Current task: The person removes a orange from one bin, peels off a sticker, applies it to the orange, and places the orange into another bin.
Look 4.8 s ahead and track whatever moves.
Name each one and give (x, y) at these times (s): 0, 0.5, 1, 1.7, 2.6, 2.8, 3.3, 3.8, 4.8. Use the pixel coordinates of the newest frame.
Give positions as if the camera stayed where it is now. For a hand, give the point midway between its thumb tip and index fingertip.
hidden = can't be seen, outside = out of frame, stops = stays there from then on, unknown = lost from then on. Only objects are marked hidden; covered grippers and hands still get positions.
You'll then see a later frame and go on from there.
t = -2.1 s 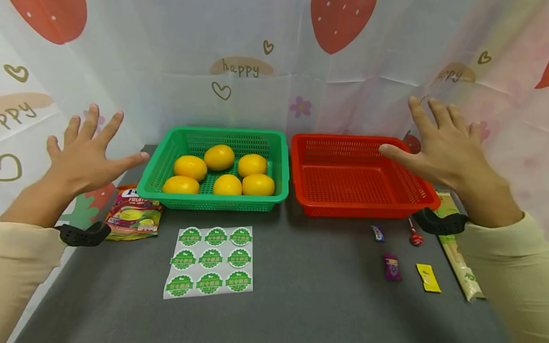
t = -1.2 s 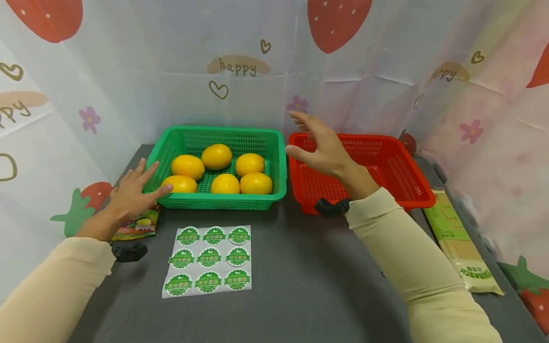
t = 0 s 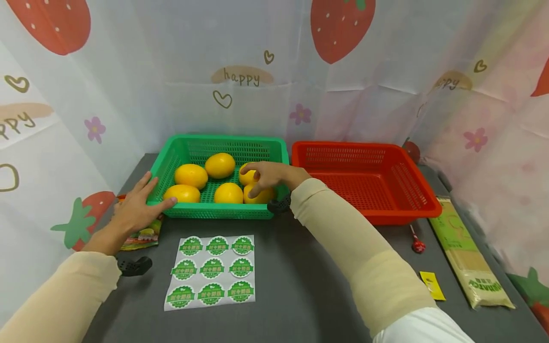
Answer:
yellow-orange citrus fruit: (259, 193) (257, 193) (251, 188) (291, 186) (310, 254) (308, 258) (307, 261) stops
right hand: (244, 183) (247, 191) (249, 185) (289, 182) (310, 246) (307, 250) stops

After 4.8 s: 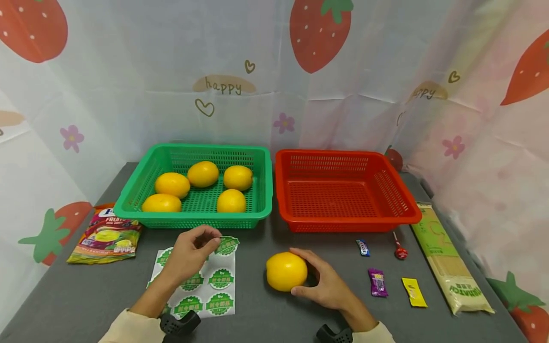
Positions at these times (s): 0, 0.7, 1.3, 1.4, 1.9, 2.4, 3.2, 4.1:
yellow-orange citrus fruit: (287, 272) (286, 272) (287, 272) (287, 271) (288, 272) (288, 273) (296, 267) (357, 206)
round green and white sticker: (226, 246) (278, 260) (287, 263) (287, 264) (284, 265) (289, 267) (296, 257) (358, 199)
left hand: (223, 235) (271, 244) (284, 249) (288, 254) (290, 253) (282, 250) (297, 257) (350, 200)
right hand: (287, 262) (286, 262) (286, 261) (286, 262) (285, 248) (300, 244) (389, 205) (389, 209)

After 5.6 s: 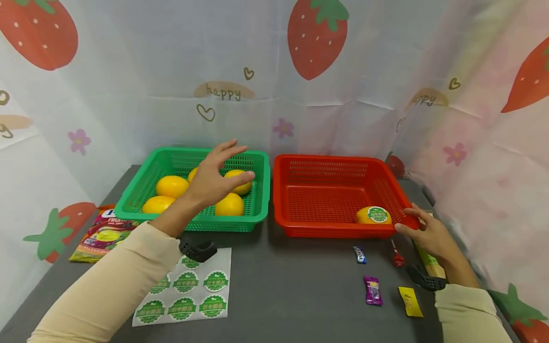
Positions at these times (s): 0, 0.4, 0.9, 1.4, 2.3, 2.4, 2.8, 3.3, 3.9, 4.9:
yellow-orange citrus fruit: (229, 205) (229, 205) (229, 205) (229, 205) (229, 205) (229, 205) (229, 205) (224, 209) (245, 192) (280, 271)
left hand: (249, 162) (180, 167) (142, 190) (146, 199) stops
right hand: (388, 214) (387, 214) (387, 213) (362, 172) (232, 172) (229, 179) (228, 198) (226, 204) (244, 188) (281, 255)

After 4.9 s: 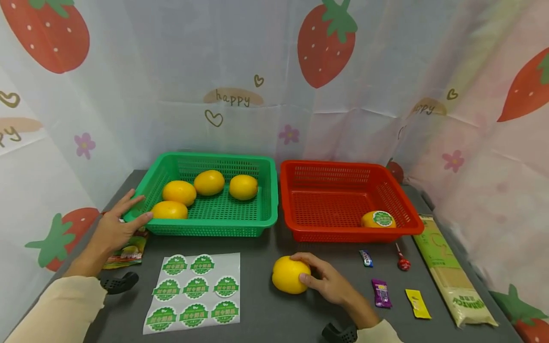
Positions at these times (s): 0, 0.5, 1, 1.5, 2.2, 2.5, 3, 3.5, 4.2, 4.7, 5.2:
round green and white sticker: (202, 264) (202, 264) (202, 264) (202, 264) (198, 253) (214, 247) (280, 265) (293, 270) stops
left hand: (152, 203) (148, 211) (192, 237) (202, 249) (194, 242) (210, 233) (275, 246) (287, 253) (297, 264) (288, 255) (288, 259)
right hand: (291, 259) (287, 267) (288, 265) (288, 267) (290, 265) (290, 264) (289, 264) (289, 265) (290, 254) (291, 252) (337, 226)

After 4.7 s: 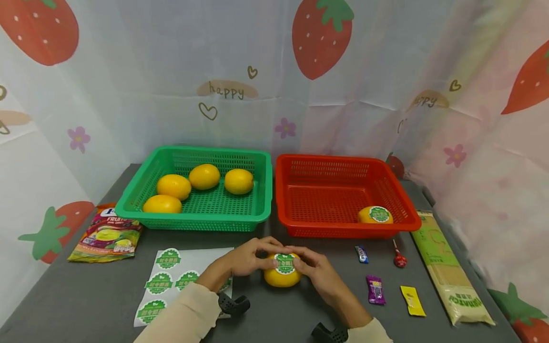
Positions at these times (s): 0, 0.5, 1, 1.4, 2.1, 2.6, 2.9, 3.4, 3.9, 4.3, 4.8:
yellow-orange citrus fruit: (282, 269) (282, 272) (283, 271) (283, 268) (316, 224) (340, 193) (341, 212) (339, 217) stops
round green and white sticker: (285, 263) (284, 267) (285, 265) (284, 261) (316, 211) (341, 184) (341, 205) (342, 216) stops
left hand: (281, 250) (281, 254) (283, 255) (288, 260) (316, 215) (337, 188) (338, 204) (330, 204) (284, 165) (212, 158) (156, 178)
right hand: (284, 247) (330, 222) (385, 200) (389, 210) stops

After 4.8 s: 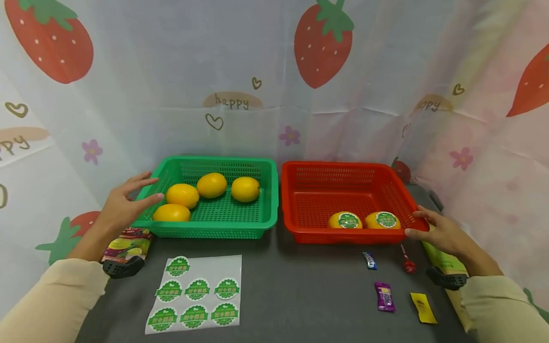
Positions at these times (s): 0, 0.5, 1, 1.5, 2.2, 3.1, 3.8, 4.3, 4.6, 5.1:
yellow-orange citrus fruit: (245, 189) (245, 189) (245, 189) (245, 189) (242, 188) (235, 192) (234, 187) (277, 231) (286, 255) (290, 271)
left hand: (165, 186) (157, 206) (157, 206) (158, 205) (156, 206) (157, 206) (157, 206) (157, 205) (156, 201) (156, 212)
right hand: (396, 218) (384, 189) (302, 150) (247, 160) (237, 186) (233, 188) (236, 183) (278, 224) (287, 245) (290, 259)

